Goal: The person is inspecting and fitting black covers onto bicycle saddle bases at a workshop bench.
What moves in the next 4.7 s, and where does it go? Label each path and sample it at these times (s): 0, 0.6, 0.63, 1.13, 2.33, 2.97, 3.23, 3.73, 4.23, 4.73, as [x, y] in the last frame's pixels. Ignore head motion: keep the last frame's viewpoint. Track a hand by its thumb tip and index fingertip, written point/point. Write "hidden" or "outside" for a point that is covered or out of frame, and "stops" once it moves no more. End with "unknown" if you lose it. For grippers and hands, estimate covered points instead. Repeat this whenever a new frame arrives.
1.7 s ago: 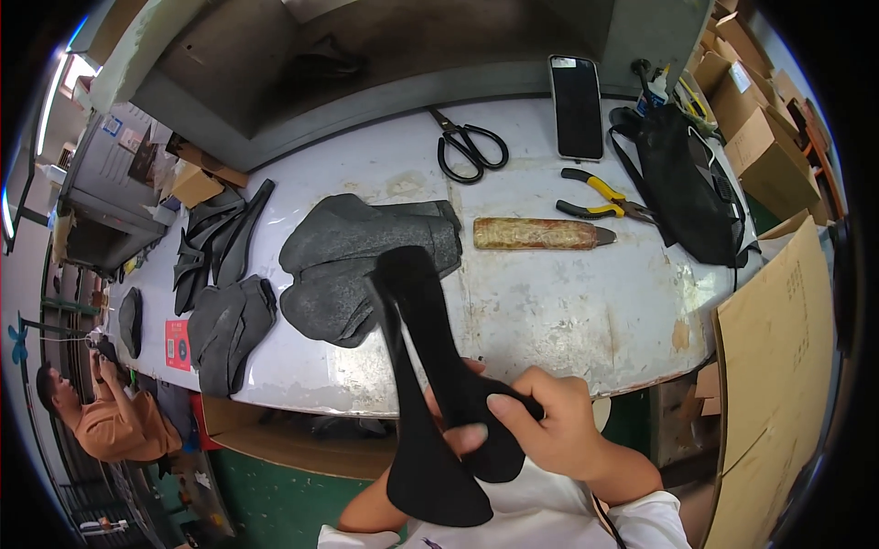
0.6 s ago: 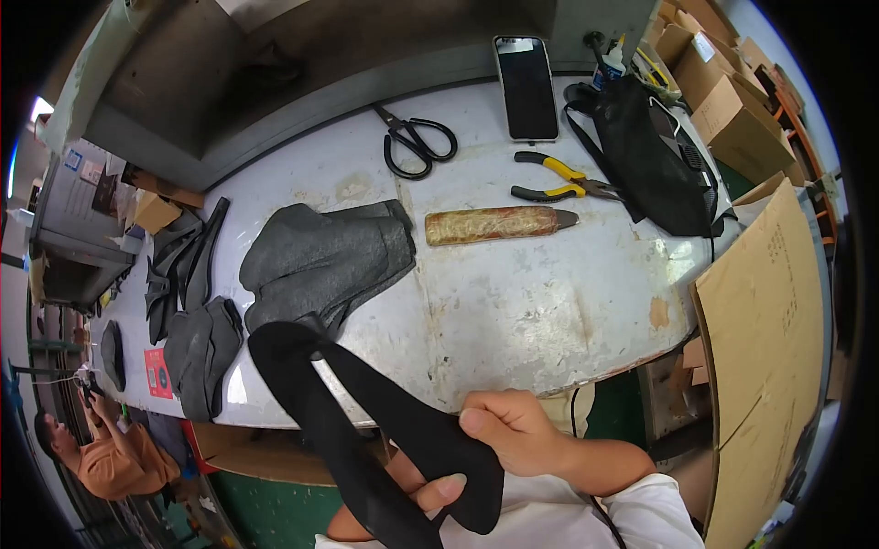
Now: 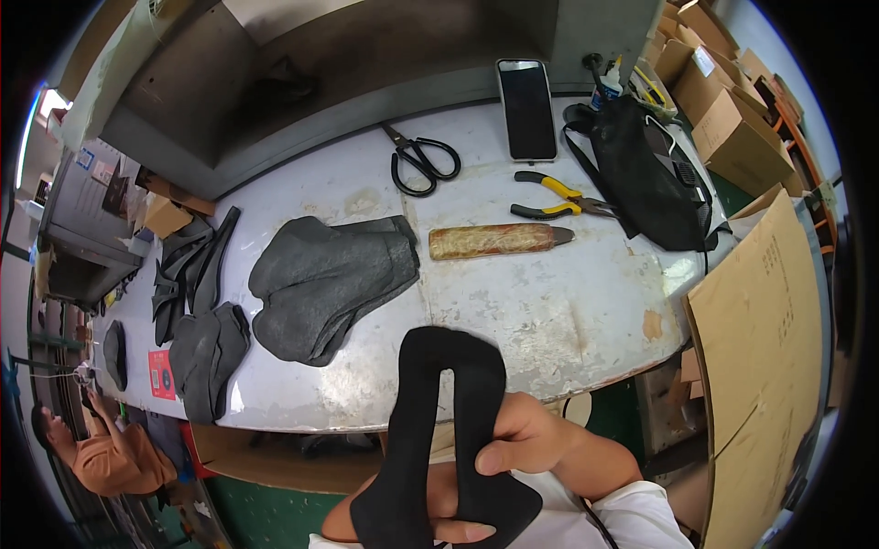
black covered split saddle: [446, 453] [398, 455] [397, 456] [396, 461] [457, 478] [439, 448] [451, 434] [401, 361] [348, 395] [377, 430]
left hand: [483, 529]/[503, 485] [386, 378]/[408, 399] [387, 381]/[411, 400] [358, 377]/[437, 400] [461, 446]/[463, 396] [432, 421]/[441, 400] [401, 404]/[448, 385] [459, 426]/[463, 389] [440, 435]/[426, 395] [448, 439]/[432, 385]
right hand: [476, 458]/[469, 464] [478, 442]/[484, 440] [474, 439]/[487, 437] [461, 430]/[477, 435] [476, 397]/[484, 399] [487, 455]/[502, 472] [493, 437]/[486, 467] [505, 403]/[499, 380] [471, 432]/[494, 409] [517, 405]/[531, 349]

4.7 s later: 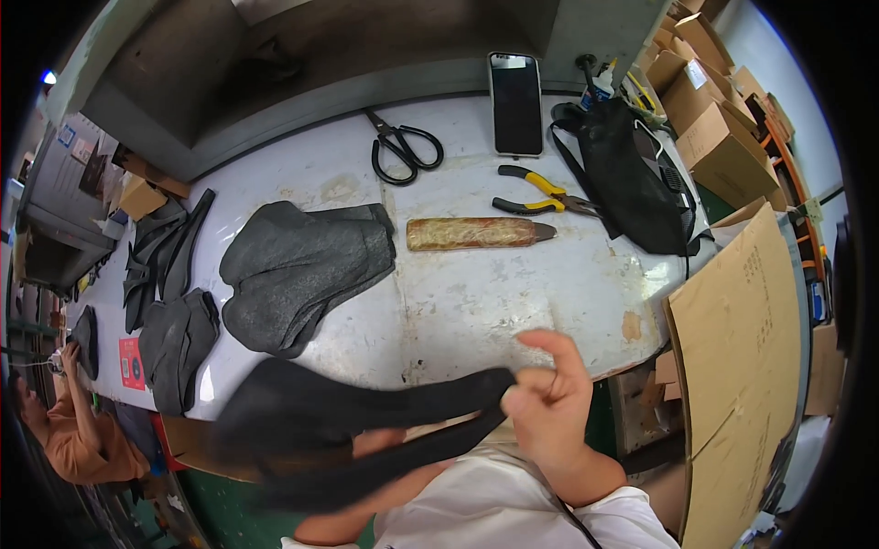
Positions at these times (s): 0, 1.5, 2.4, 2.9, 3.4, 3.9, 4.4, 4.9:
black covered split saddle: [350, 425] [494, 455] [368, 28] stops
black covered split saddle: [261, 66] [261, 66] [261, 66] [275, 95] [414, 447] [444, 452] [453, 440] [470, 455]
left hand: [425, 437]/[408, 380] [455, 386]/[466, 386] [321, 85]/[307, 64] [290, 127]/[280, 109] [445, 409]/[448, 372] [468, 442]/[450, 439] [445, 429]/[446, 409] [442, 406]/[449, 390]
right hand: [496, 403]/[512, 346] [479, 384]/[487, 411] [565, 352]/[557, 366] [554, 348]/[551, 359] [500, 374]/[513, 357] [457, 405]/[470, 425] [464, 393]/[474, 409] [467, 398]/[475, 412]

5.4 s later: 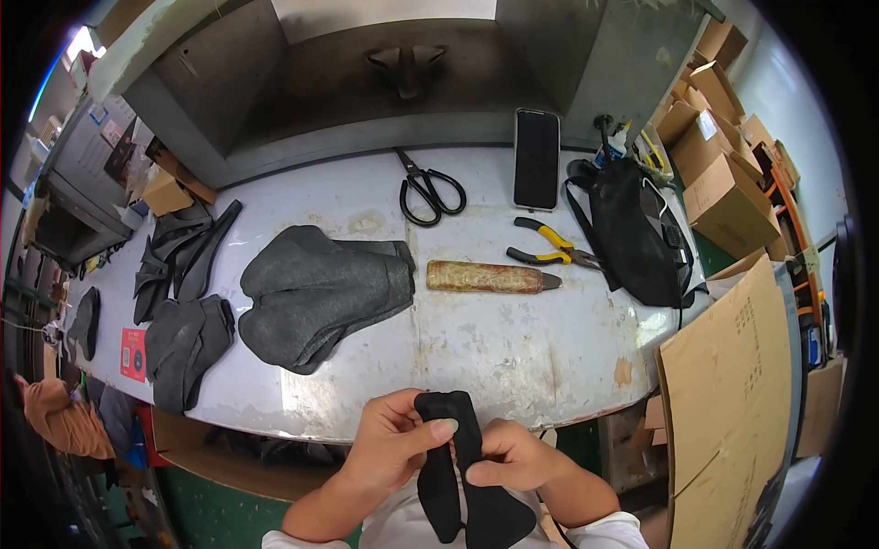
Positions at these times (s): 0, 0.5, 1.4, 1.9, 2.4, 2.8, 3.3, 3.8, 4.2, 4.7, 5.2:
black covered split saddle: [463, 469] [446, 468] [456, 458] [451, 466] [433, 483] [436, 475] [425, 427] [439, 410] [442, 397] [429, 388] [384, 436]
left hand: [445, 423]/[447, 411] [418, 416]/[420, 401] [441, 438]/[441, 419] [449, 438]/[446, 449] [457, 438]/[443, 462] [467, 464]/[456, 469] [446, 435]/[433, 412] [449, 454]/[461, 451] [456, 453]/[456, 474] [448, 456]/[454, 480] [446, 457]/[441, 421]
right hand: [462, 466]/[466, 473] [461, 494]/[475, 497] [455, 456]/[454, 444] [466, 467]/[463, 452] [485, 433]/[473, 423] [476, 424]/[478, 399] [466, 448]/[449, 404] [471, 440]/[455, 402] [480, 417]/[456, 392] [468, 410]/[453, 379] [465, 438]/[477, 365]

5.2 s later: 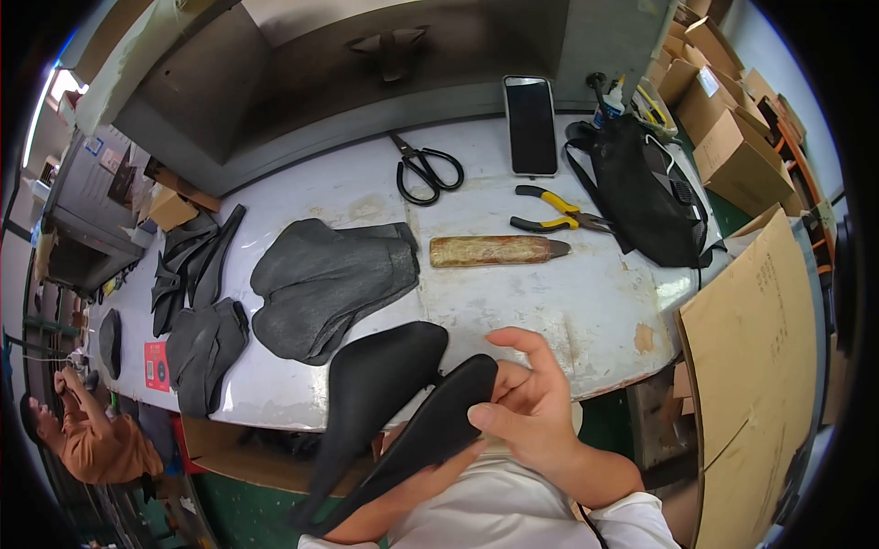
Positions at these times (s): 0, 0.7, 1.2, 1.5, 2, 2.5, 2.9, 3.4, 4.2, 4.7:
black covered split saddle: [396, 419] [396, 467] [405, 465] [423, 454] [411, 442] [472, 447] [473, 404] [514, 403] [507, 414] [484, 457]
left hand: [465, 438]/[459, 401] [463, 470]/[461, 441] [450, 443]/[452, 423] [445, 428]/[461, 416] [437, 410]/[453, 399] [434, 411]/[449, 394] [423, 405]/[425, 401] [479, 422]/[455, 413] [459, 415]/[457, 419] [441, 427]/[455, 449]
right hand: [478, 417]/[487, 340] [477, 431]/[489, 442] [485, 411]/[491, 423] [485, 406]/[488, 424] [487, 414]/[497, 435] [548, 397]/[539, 419] [538, 398]/[554, 383] [487, 442]/[501, 391] [495, 438]/[489, 403] [498, 445]/[491, 381]

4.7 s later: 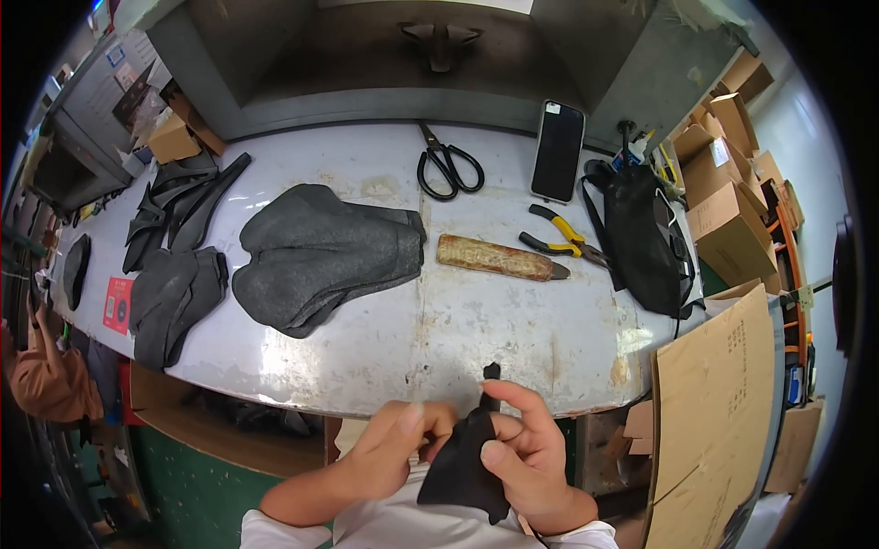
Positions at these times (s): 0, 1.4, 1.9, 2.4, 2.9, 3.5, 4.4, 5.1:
black covered split saddle: [470, 460] [497, 401] [500, 412] [506, 385] [277, 398] hidden hidden hidden
left hand: [434, 424]/[438, 448] [496, 415]/[482, 406] [436, 392]/[451, 400] [421, 394]/[449, 441] [392, 372]/[414, 395] [472, 409]/[461, 426] [466, 360]/[453, 374] [460, 381]/[499, 398]
right hand: [485, 449]/[483, 385] [532, 375]/[549, 324] [583, 367]/[540, 329] [600, 385]/[536, 335] [421, 486]/[404, 455] [719, 414]/[717, 411] unknown

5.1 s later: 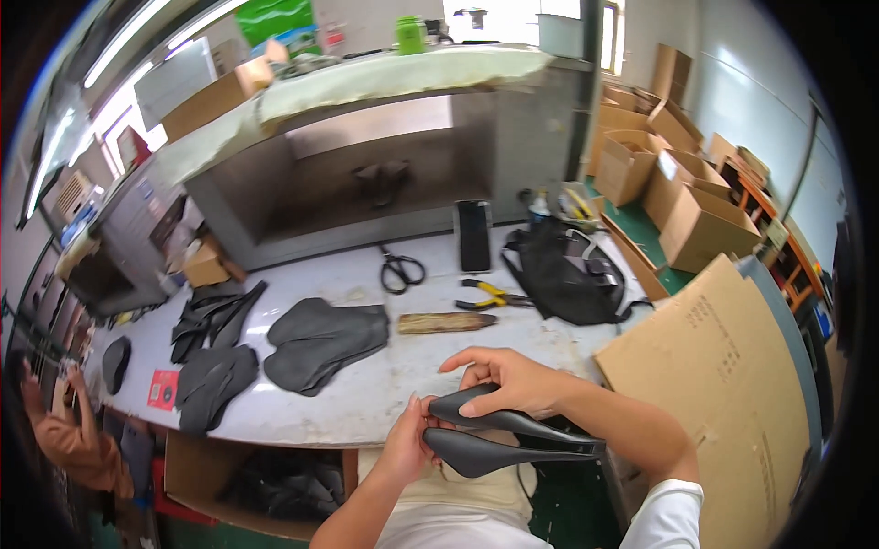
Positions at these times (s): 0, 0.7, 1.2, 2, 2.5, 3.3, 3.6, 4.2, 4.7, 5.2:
glossy black saddle base: [497, 434] [409, 418] [409, 418] [409, 418] [409, 418] [409, 418] [409, 418] [408, 421] [408, 424] [425, 406]
flat black saddle cover: [321, 342] [313, 339] [293, 336] [396, 489] [450, 475] [408, 431] [412, 428] [406, 427] [398, 419] [355, 457]
left hand: [413, 399]/[448, 411] [358, 349]/[352, 345] [262, 318]/[269, 321] [381, 486]/[384, 478] [362, 474]/[362, 441] [376, 451]/[352, 383] [370, 431]/[359, 368] [365, 431]/[358, 368] [367, 425]/[330, 398] [314, 437]/[324, 434]
right hand: [467, 410]/[446, 373] [387, 365]/[374, 348] [385, 366]/[374, 347] [410, 503]/[423, 489] [523, 507]/[535, 500] [493, 441]/[512, 440] [489, 430]/[498, 433] [483, 432]/[493, 433] [490, 432]/[495, 425] [480, 381]/[411, 387]

